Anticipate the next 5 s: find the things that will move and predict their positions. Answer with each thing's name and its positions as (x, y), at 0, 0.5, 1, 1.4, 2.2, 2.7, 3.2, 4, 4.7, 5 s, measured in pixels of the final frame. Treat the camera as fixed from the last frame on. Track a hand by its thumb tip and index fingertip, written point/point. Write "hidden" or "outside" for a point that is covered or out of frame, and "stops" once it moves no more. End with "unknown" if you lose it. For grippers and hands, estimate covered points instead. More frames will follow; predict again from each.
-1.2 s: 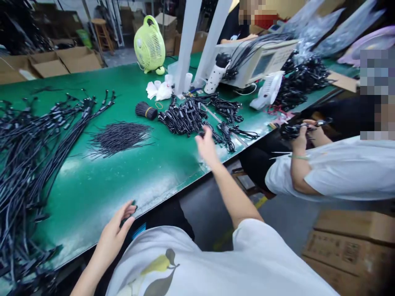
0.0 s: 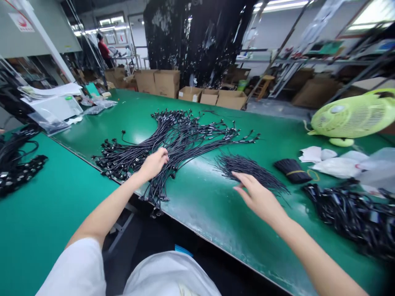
black cable with plugs: hidden (159, 158) (183, 142) (190, 189) (206, 196) (210, 208) (211, 211) (208, 219) (206, 216) (210, 218)
left hand: (165, 158)/(169, 156) (122, 171)/(124, 169) (122, 180)/(121, 188) (181, 195)/(183, 199) (204, 203)/(206, 208) (204, 205)/(204, 218) (205, 206)/(207, 217) (210, 234)/(209, 224) (211, 222)/(209, 220) (208, 230)/(209, 222)
right hand: (236, 186)/(230, 173) (194, 154)/(192, 141) (230, 119)/(227, 123) (194, 202)/(200, 203) (210, 235)/(214, 240) (213, 199)/(212, 204) (230, 200)/(218, 209) (218, 200)/(213, 211) (214, 198)/(209, 210) (229, 214)/(217, 223)

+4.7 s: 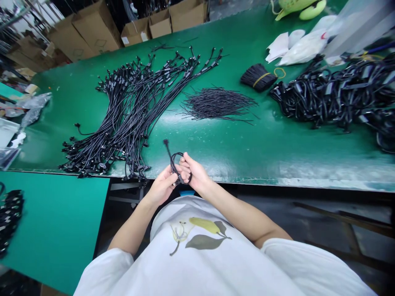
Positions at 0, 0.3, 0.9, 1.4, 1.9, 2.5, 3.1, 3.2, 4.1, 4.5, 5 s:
black cable with plugs: (179, 168) (180, 169) (192, 177) (200, 171) (190, 184) (198, 178) (201, 174) (200, 173) (182, 152) (179, 147) (190, 154)
black twist tie: hidden hidden hidden hidden hidden hidden hidden hidden (222, 101) (220, 116) hidden
left hand: (178, 173)/(180, 171) (183, 178)/(185, 171) (192, 180)/(199, 195) (196, 175)/(197, 183) (191, 174)/(196, 185) (200, 180)/(197, 188) (198, 175)/(196, 182) (197, 173)/(196, 180) (182, 154)/(182, 162) (180, 150)/(183, 155) (188, 160)/(195, 154)
right hand: (183, 148)/(184, 160) (189, 158)/(186, 169) (195, 149)/(184, 161) (201, 147)/(193, 151) (197, 184)/(203, 178) (201, 179)/(207, 178) (203, 181)/(205, 177) (203, 178)/(205, 178) (218, 97)/(219, 91) (221, 117)/(219, 120) (192, 167)/(185, 165)

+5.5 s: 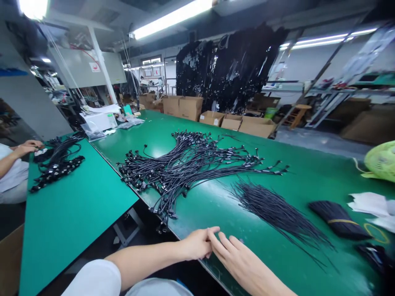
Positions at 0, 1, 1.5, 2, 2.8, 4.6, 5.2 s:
black cable with plugs: (228, 236) (226, 233) (215, 258) (232, 249) (278, 287) hidden hidden
black twist tie: hidden hidden (217, 252) (230, 253) hidden hidden hidden
left hand: (213, 246)/(217, 227) (222, 233)/(230, 236) (216, 214)/(225, 233) (229, 260)/(233, 252) outside/(256, 288) (170, 181)/(171, 175) (158, 183)/(162, 184)
right hand: (228, 256)/(212, 243) (224, 230)/(222, 238) (218, 257)/(216, 266) (235, 255)/(229, 263) (284, 282)/(267, 276) (353, 288)/(335, 275) (193, 172)/(191, 172)

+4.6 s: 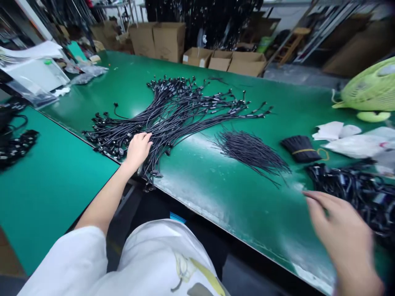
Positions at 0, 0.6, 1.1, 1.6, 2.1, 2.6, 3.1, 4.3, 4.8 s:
black cable with plugs: hidden (158, 141) (204, 118) (209, 177) (202, 180) (205, 180) (209, 200) (210, 205) (205, 181)
left hand: (151, 143)/(152, 137) (132, 148)/(138, 149) (135, 149)/(141, 149) (192, 184)/(198, 189) (199, 171)/(200, 176) (202, 182)/(199, 194) (212, 217)/(211, 216) (215, 204)/(204, 212) (208, 186)/(204, 191)
right hand: (305, 199)/(293, 193) (175, 129)/(173, 130) (269, 139)/(264, 149) (247, 173)/(256, 171) (212, 216)/(215, 218) (213, 174)/(211, 183) (228, 181)/(211, 184) (213, 207)/(216, 209) (260, 142)/(262, 143)

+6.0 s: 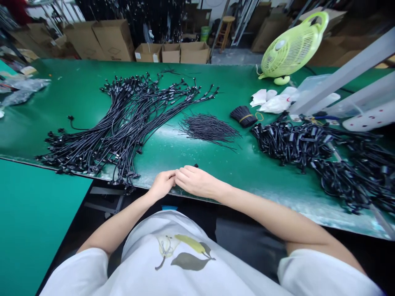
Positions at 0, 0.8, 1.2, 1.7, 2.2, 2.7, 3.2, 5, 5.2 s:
black cable with plugs: (184, 173) (177, 159) (183, 159) (180, 162) (179, 165) (182, 173) (183, 180) hidden hidden
black twist tie: hidden hidden (184, 158) (180, 161) (177, 171) hidden hidden hidden hidden
left hand: (176, 180)/(178, 183) (180, 162)/(187, 159) (178, 171)/(185, 184) (175, 171)/(176, 186) (175, 174)/(177, 166) (183, 172)/(183, 171) (191, 175)/(190, 180) (128, 143)/(127, 137) (127, 140)/(126, 140)
right hand: (180, 181)/(180, 180) (179, 163)/(179, 167) (187, 158)/(186, 164) (182, 163)/(183, 168) (174, 170)/(178, 180) (187, 170)/(186, 166) (190, 158)/(185, 156) unknown

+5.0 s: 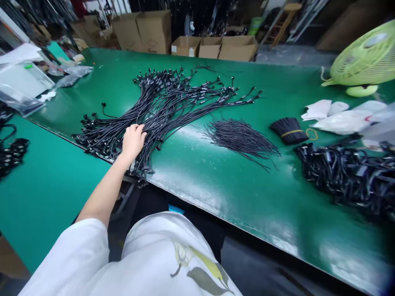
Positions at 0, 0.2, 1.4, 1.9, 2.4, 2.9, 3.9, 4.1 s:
black cable with plugs: hidden hidden (195, 144) (186, 173) (186, 176) (170, 152) (189, 179) (191, 191)
left hand: (149, 137)/(148, 131) (148, 134)/(147, 133) (136, 157)/(142, 163) (163, 172)/(167, 180) (178, 172)/(181, 178) (140, 146)/(148, 139) (184, 179)/(185, 186) (191, 199)/(184, 206)

